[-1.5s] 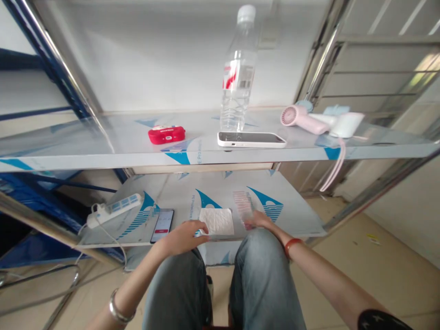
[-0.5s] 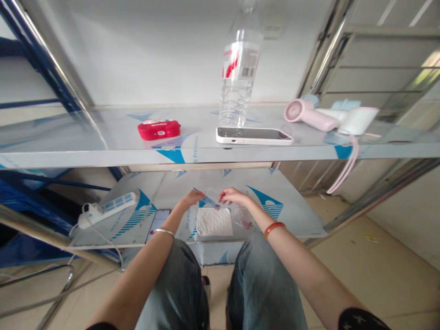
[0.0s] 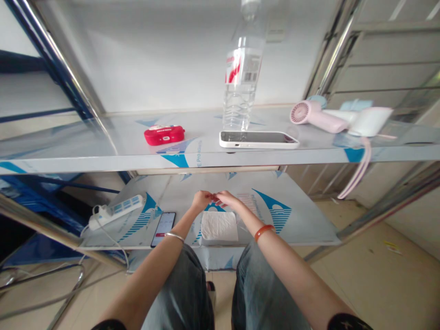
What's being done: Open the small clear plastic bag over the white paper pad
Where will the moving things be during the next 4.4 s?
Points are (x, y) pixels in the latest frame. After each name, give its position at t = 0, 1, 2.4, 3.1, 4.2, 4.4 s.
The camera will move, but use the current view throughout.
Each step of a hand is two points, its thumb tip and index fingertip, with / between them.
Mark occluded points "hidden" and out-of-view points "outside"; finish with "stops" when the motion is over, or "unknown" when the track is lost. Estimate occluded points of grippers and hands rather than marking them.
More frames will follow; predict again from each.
small clear plastic bag: (214, 199) (219, 210) (217, 207) (219, 207) (219, 191) (218, 190)
left hand: (212, 197)/(214, 199) (217, 209)/(219, 211) (212, 207)/(212, 210) (218, 207)/(216, 210) (213, 192)/(221, 190) (211, 191)/(219, 188)
right hand: (213, 196)/(211, 200) (221, 207)/(217, 213) (222, 208)/(224, 215) (218, 204)/(219, 211) (219, 181)/(216, 188) (217, 180)/(216, 186)

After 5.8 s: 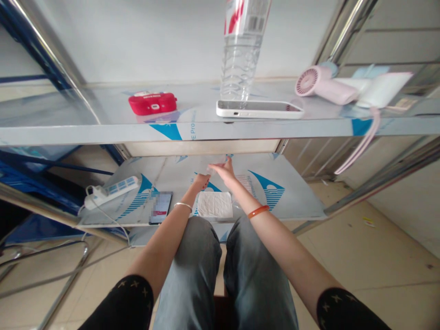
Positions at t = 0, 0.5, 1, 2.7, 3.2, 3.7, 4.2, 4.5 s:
small clear plastic bag: (211, 171) (219, 167) (222, 168) (224, 176) (223, 178) (222, 184) stops
left hand: (210, 176)/(211, 181) (219, 202)/(221, 204) (220, 200)/(221, 202) (221, 181)/(220, 180) (215, 189)/(215, 189) (215, 182)/(215, 183) (215, 181)/(214, 182) (211, 182)/(211, 183)
right hand: (209, 165)/(226, 156) (216, 161)/(234, 157) (219, 161)/(237, 159) (217, 174)/(219, 176) (222, 173)/(223, 173) (220, 180)/(221, 182) (223, 184)/(221, 185) (223, 185)/(221, 186)

